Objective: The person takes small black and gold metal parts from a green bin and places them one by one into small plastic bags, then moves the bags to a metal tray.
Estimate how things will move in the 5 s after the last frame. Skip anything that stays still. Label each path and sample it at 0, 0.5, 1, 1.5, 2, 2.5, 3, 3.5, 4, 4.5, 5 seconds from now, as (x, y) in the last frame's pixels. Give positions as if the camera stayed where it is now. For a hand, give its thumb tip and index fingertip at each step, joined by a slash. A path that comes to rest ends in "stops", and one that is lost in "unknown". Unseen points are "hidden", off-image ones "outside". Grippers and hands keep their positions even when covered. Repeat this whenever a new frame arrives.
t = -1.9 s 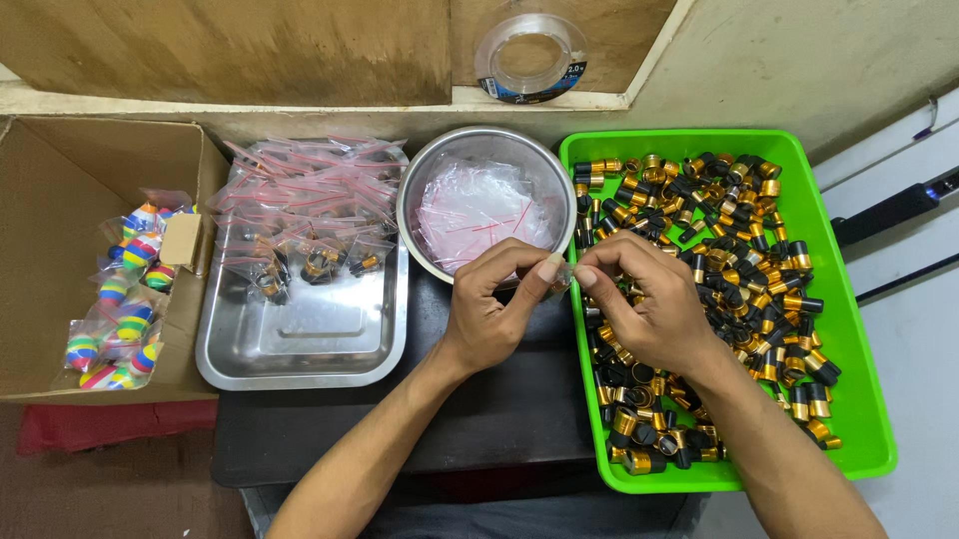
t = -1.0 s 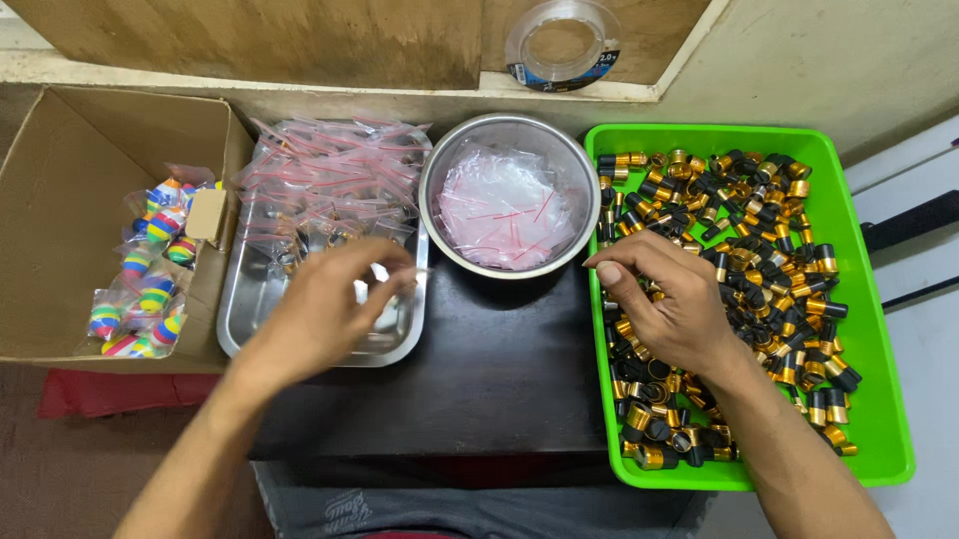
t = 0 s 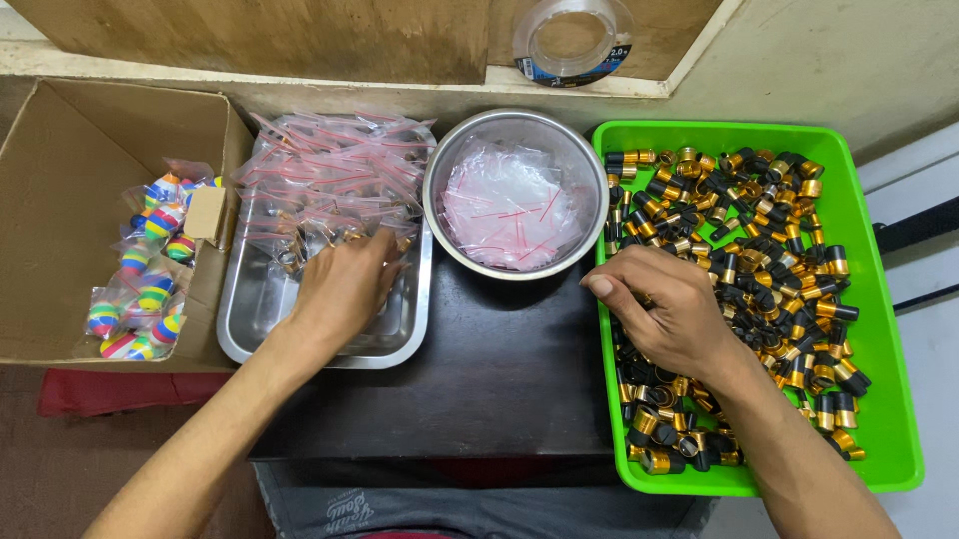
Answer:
small clear zip bag: hidden hidden hidden hidden (537, 191) (610, 309) (602, 279) (595, 263) (586, 289) (560, 280) (531, 259)
left hand: (395, 275)/(385, 268) (404, 252)/(389, 261) (465, 290)/(452, 275) (579, 416)/(551, 399) (569, 347)/(557, 330) (608, 308)/(603, 263) (596, 281)/(595, 268) (579, 269)/(579, 266) (606, 319)/(605, 270) (594, 300)/(579, 249) (558, 270)/(527, 214)
right hand: (595, 279)/(583, 296) (591, 277)/(581, 295) (558, 240)/(560, 223) (555, 205)/(533, 190) (556, 195)/(552, 194) (614, 306)/(600, 299) (626, 276)/(619, 277) (630, 279)/(619, 263) (593, 338)/(578, 303) (685, 250)/(670, 226) (627, 222)/(628, 201)

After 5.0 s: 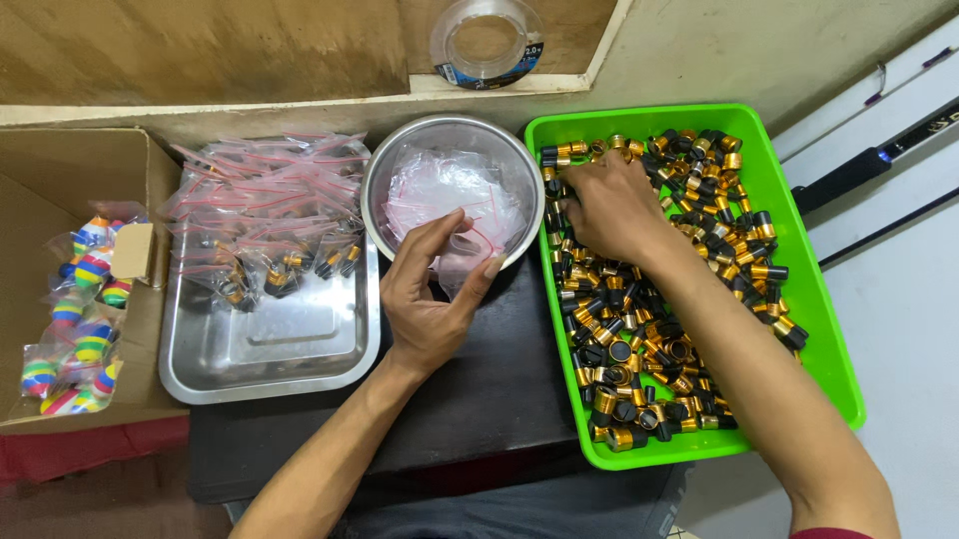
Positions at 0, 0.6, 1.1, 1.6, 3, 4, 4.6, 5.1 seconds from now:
small clear zip bag: (468, 258) (483, 262) (496, 276) (495, 272) (516, 280) (532, 289) (521, 273) (519, 279)
black and gold metal cap: hidden (593, 197) (519, 253) hidden hidden hidden hidden hidden
black and gold metal cap: hidden hidden hidden hidden (587, 204) (528, 306) (517, 285) hidden
left hand: (495, 265)/(457, 214) (520, 281)/(485, 223) (527, 290)/(498, 233) (524, 287)/(492, 231) (540, 301)/(530, 253) (519, 286)/(558, 285) (517, 278)/(519, 261) (514, 279)/(521, 271)
right hand: (568, 213)/(567, 192) (581, 211)/(576, 193) (524, 262)/(534, 234) (607, 213)/(599, 202) (592, 222)/(584, 194) (559, 277)/(551, 278) (547, 272)/(538, 251) (532, 276)/(526, 274)

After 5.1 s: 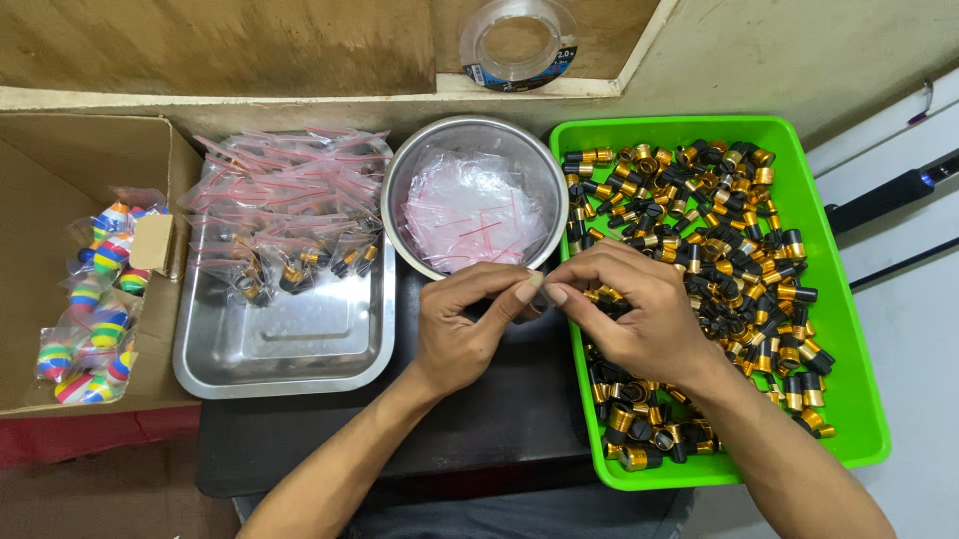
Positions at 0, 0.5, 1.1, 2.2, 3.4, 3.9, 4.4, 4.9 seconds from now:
small clear zip bag: (539, 292) (536, 296) (533, 294) (278, 287) hidden hidden hidden (255, 272)
left hand: (535, 292)/(542, 284) (531, 296)/(548, 285) (524, 284)/(537, 278) (291, 279)/(298, 270) (313, 314)/(295, 290) (303, 316)/(282, 305) (301, 301)/(295, 295) (301, 316)/(297, 306)
right hand: (553, 290)/(548, 288) (544, 295)/(537, 294) (558, 281)/(560, 289) (566, 287)/(549, 287) (507, 309)/(502, 296) (331, 292)/(329, 290) (327, 274)/(330, 269) (472, 248)/(466, 217)

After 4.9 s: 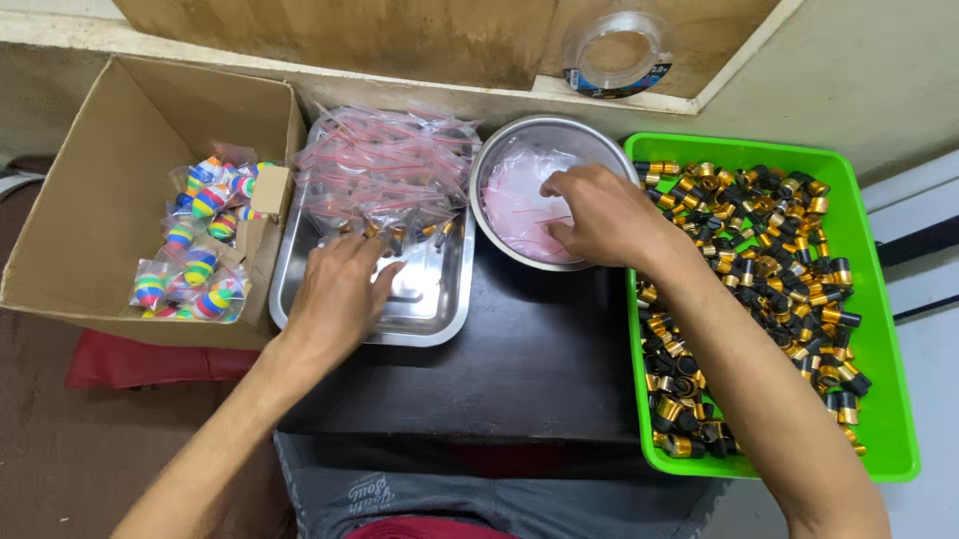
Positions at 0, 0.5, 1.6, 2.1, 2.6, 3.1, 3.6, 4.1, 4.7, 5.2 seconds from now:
small clear zip bag: hidden (593, 206) (641, 239) (628, 245) (620, 254) (617, 254) (616, 243) (606, 233) (613, 238) (615, 239)
left hand: (394, 274)/(391, 264) (573, 236)/(568, 205) (625, 235)/(631, 245) (653, 284)/(643, 214) (646, 277)/(649, 230) (642, 270)/(649, 224) (637, 265)/(637, 218) (625, 253)/(619, 201) (635, 255)/(630, 209) (635, 255)/(631, 210)
right hand: (555, 233)/(552, 204) (620, 208)/(609, 189) (692, 233)/(676, 218) (678, 264)/(622, 249) (655, 265)/(618, 245) (641, 273)/(615, 238) (673, 268)/(636, 247) (915, 274)/(854, 254) (812, 363)/(809, 339) (796, 368)/(793, 350)

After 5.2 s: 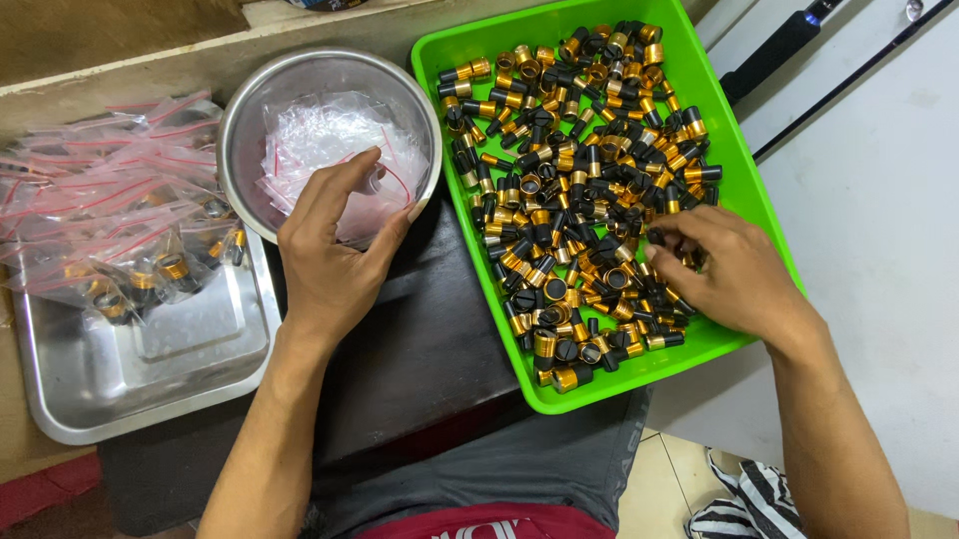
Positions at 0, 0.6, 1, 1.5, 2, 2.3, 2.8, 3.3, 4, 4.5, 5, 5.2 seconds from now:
small clear zip bag: (376, 202) (381, 206) (396, 217) (386, 216) (396, 210) (396, 209) (398, 215) (412, 204) (411, 221) (411, 227) (397, 225) (397, 234)
black and gold metal cap: hidden (600, 256) (565, 201) (417, 186) (388, 200) (384, 218) hidden hidden (407, 234) (399, 237) (391, 240) (391, 249)
left hand: (414, 210)/(377, 159) (423, 216)/(380, 162) (432, 232)/(392, 181) (423, 231)/(382, 173) (423, 227)/(387, 177) (419, 229)/(387, 177) (411, 232)/(384, 166) (415, 223)/(413, 196) (393, 215)/(399, 205) (405, 222)/(414, 210) (371, 214)/(384, 211) (368, 214)/(381, 205)
right hand: (654, 258)/(650, 238) (593, 288)/(599, 252) (561, 232)/(558, 196) (426, 211)/(418, 179) (419, 218)/(404, 186) (403, 244)/(395, 211) (433, 210)/(409, 216) (440, 198)/(423, 191) (446, 209)/(436, 181) (426, 220)/(419, 219) (432, 214)/(429, 217) (436, 215)/(440, 219)

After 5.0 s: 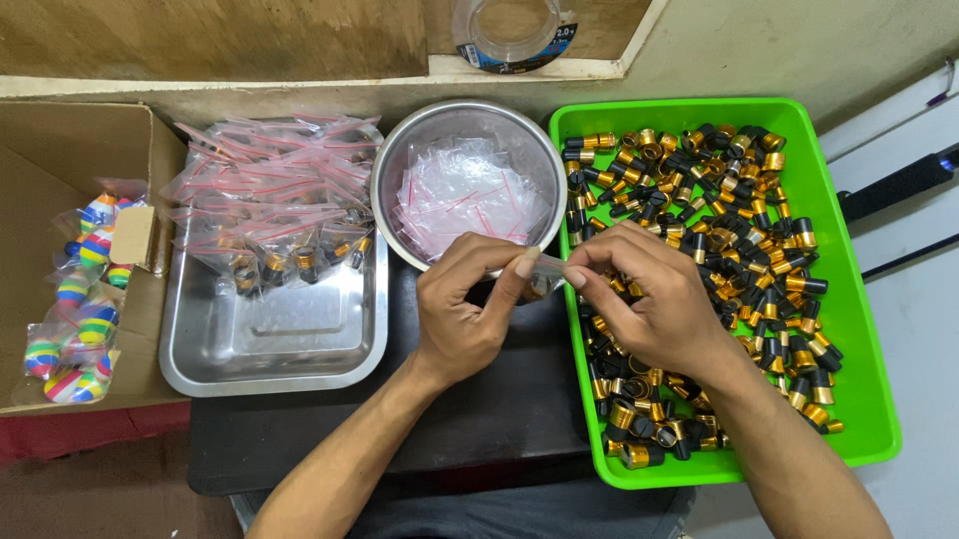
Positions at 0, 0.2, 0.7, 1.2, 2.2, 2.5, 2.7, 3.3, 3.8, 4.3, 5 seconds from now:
small clear zip bag: (544, 275) (540, 283) (536, 292) (517, 255) (251, 296) (235, 290) (219, 296) (239, 283) (255, 273) (285, 266) (291, 252)
black and gold metal cap: (535, 287) (531, 295) (530, 305) (517, 262) (250, 307) (236, 298) hidden hidden hidden (287, 270) (293, 257)
left hand: (530, 263)/(542, 263) (526, 262)/(540, 257) (534, 281)/(540, 265) (510, 288)/(485, 257) (255, 357)/(260, 338) (254, 351)/(249, 321) (253, 350)/(242, 307) (254, 338)/(248, 287) (244, 328)/(245, 292) (261, 287)/(260, 270) (282, 274)/(275, 253)
right hand: (573, 272)/(569, 274) (574, 273)/(575, 277) (567, 273)/(562, 276) (551, 250)/(534, 245) (266, 293)/(251, 292) (246, 293)/(224, 269) (243, 308)/(232, 284) (272, 288)/(272, 284) (296, 312)/(283, 286) (321, 280)/(314, 263) (323, 264)/(313, 247)

